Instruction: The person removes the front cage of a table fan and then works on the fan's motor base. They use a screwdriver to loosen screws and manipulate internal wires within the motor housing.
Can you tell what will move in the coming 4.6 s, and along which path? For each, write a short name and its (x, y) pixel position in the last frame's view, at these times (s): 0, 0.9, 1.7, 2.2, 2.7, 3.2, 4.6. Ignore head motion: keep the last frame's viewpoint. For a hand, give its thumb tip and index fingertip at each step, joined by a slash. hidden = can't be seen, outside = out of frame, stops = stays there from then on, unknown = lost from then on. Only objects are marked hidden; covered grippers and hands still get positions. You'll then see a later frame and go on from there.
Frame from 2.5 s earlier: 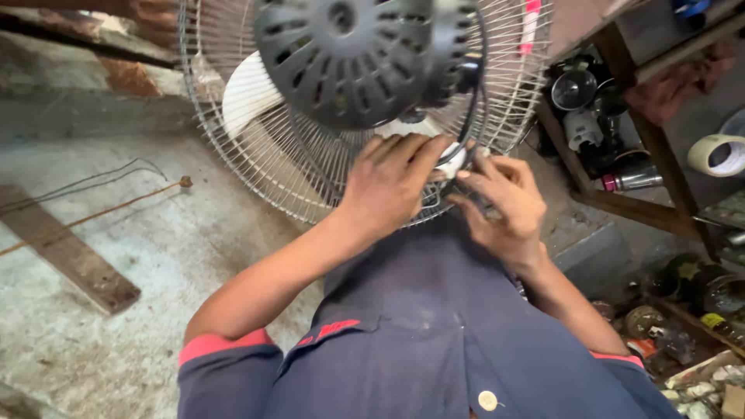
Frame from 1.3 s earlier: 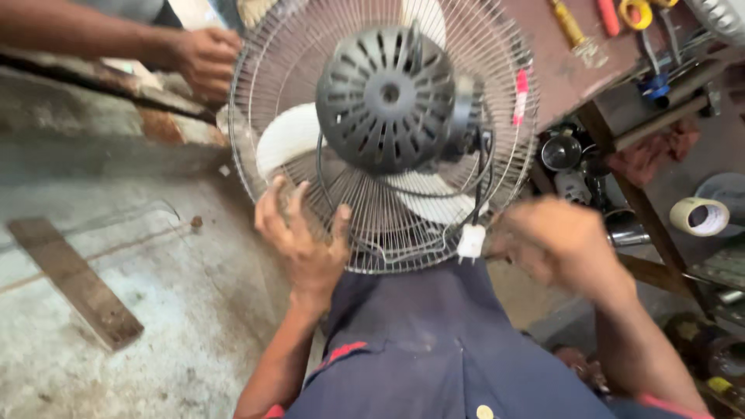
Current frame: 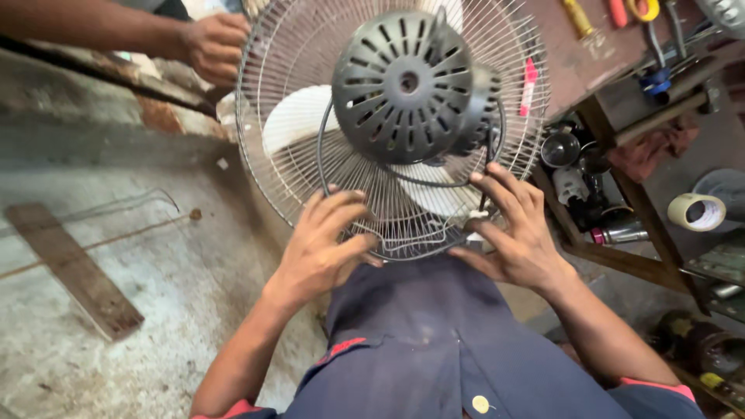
table fan head with wire cage and black motor: (393, 107) (393, 111) (396, 104) (395, 109) (379, 118) (393, 110) (345, 139)
pink and white marker: (529, 85) (529, 85) (529, 85) (529, 85) (563, 27) (582, 35) (582, 35)
left hand: (371, 257)/(364, 239) (328, 152)/(310, 108) (257, 184)/(221, 153) (245, 137)/(234, 104) (234, 137)/(230, 107) (252, 231)/(248, 168) (206, 173)/(220, 141)
right hand: (451, 248)/(465, 222) (436, 266)/(444, 241) (558, 121)/(588, 94) (577, 136)/(556, 116) (557, 43)/(571, 32) (557, 65)/(533, 37) (581, 4)/outside

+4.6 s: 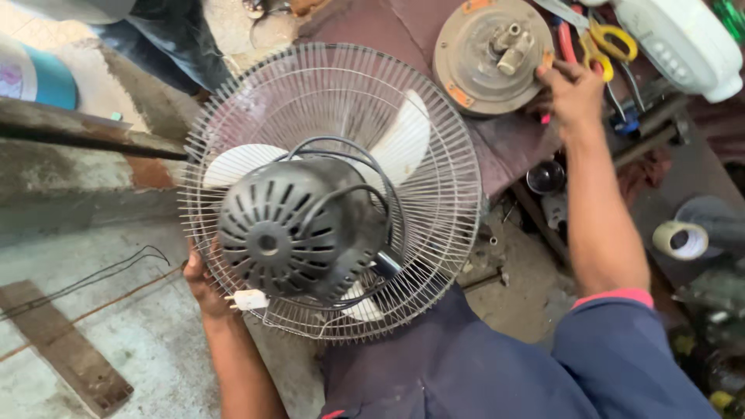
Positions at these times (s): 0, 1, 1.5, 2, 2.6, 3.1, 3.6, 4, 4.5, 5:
table fan head with wire cage and black motor: (326, 204) (339, 196) (318, 199) (326, 196) (324, 194) (248, 67) outside (295, 63) (275, 51) outside
left hand: (190, 255)/(204, 218) (183, 223)/(195, 183) (187, 208)/(200, 176) (190, 205)/(204, 176) (202, 118)/(220, 96) (136, 34)/(183, 47) (154, 18)/(201, 38) outside/(196, 2) outside outside
right hand: (540, 67)/(541, 62) (468, 206)/(458, 184) (339, 269)/(358, 240) (343, 271)/(357, 239) (340, 282)/(363, 223) (191, 111)/(173, 5) (190, 1)/outside outside outside outside

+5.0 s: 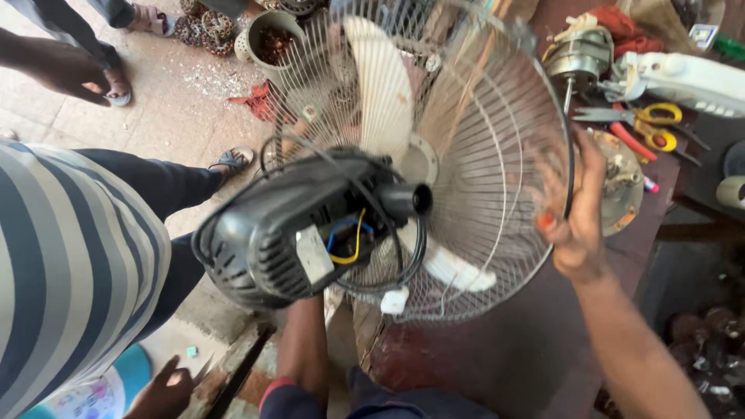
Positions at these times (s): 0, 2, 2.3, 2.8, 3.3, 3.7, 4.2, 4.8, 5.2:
table fan head with wire cage and black motor: (390, 180) outside outside hidden hidden hidden hidden hidden hidden
round beige ceiling fan motor with orange tabs: (596, 183) (596, 183) (596, 183) (596, 183) (582, 182) (589, 209) (576, 319) (584, 321) (585, 320)
left hand: (278, 208)/(303, 185) (260, 2)/outside outside (515, 51)/(518, 16) (413, 395)/(404, 390) outside outside (621, 324)/(605, 301) (619, 324)/(594, 315)
right hand: (551, 231)/(579, 135) (425, 266)/(422, 256) (415, 276)/(420, 258) (421, 277)/(428, 247) (636, 186)/(619, 182) (611, 219)/(615, 192) (629, 311)/(609, 287) (614, 279)/(598, 267) (592, 263)/(580, 262)

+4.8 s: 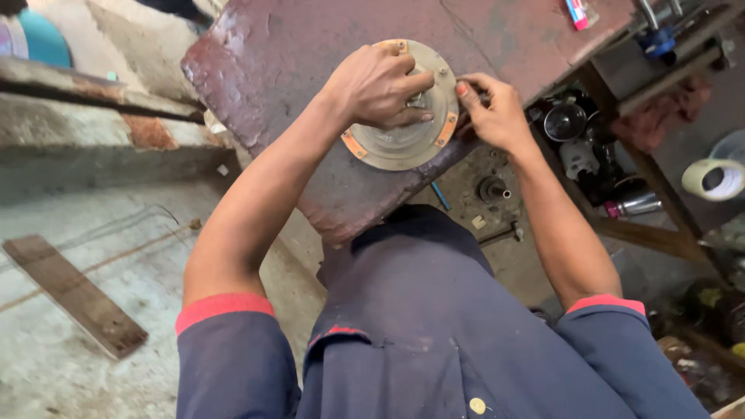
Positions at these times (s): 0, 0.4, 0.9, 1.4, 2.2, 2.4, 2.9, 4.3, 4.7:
round beige ceiling fan motor with orange tabs: (399, 106) (399, 104) (400, 99) (419, 146) (353, 91) (401, 89) (401, 117) (345, 78) (345, 78)
left hand: (427, 116)/(422, 79) (420, 104)/(398, 79) (418, 58)/(398, 63) (429, 97)/(410, 104) (296, 62)/(326, 70) (337, 47)/(347, 57) (376, 56)/(361, 69) (377, 71)/outside (452, 141)/(461, 120)
right hand: (458, 85)/(458, 81) (444, 50)/(441, 61) (441, 52)/(448, 73) (421, 73)/(414, 81) (459, 117)/(449, 88) (470, 17)/(391, 21) (431, 26)/(371, 19) (421, 136)/(395, 142) (476, 128)/(441, 113)

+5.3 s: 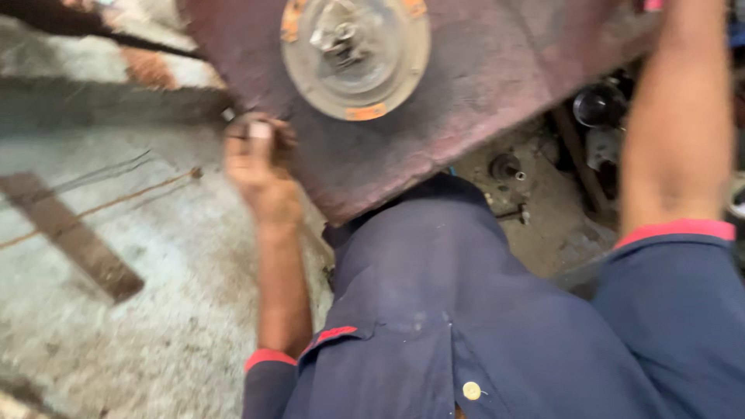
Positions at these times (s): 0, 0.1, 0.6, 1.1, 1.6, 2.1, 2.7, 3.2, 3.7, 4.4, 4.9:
round beige ceiling fan motor with orange tabs: (355, 49) (355, 49) (374, 62) (357, 82) (360, 83) (360, 80) (363, 75) (359, 82) (360, 86) (358, 89) (357, 91)
yellow-handled screwdriver: hidden hidden (451, 84) (411, 97) (406, 97) (409, 89) (392, 82) (400, 88) (392, 87) (402, 104) (409, 103)
left hand: (264, 129)/(261, 120) (301, 150)/(295, 142) (357, 71)/(341, 56) (352, 78)/(342, 61) (354, 75)/(344, 59) (352, 74)/(345, 54) (351, 70)/(342, 54) (351, 72)/(343, 65) (352, 76)/(342, 77) unknown

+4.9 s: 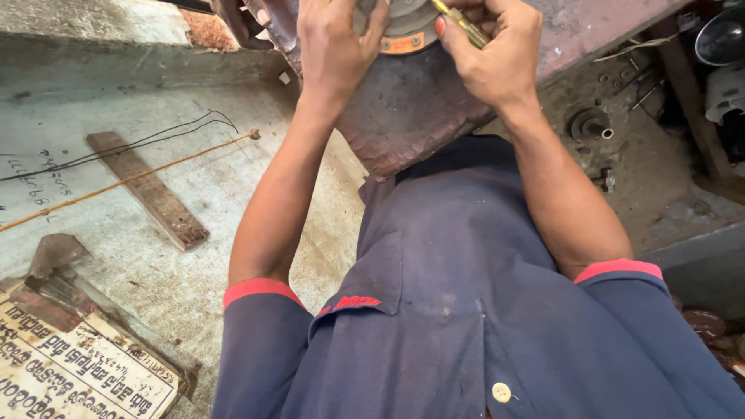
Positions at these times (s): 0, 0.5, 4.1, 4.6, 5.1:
yellow-handled screwdriver: (459, 21) (456, 17) hidden (445, 21) (428, 7)

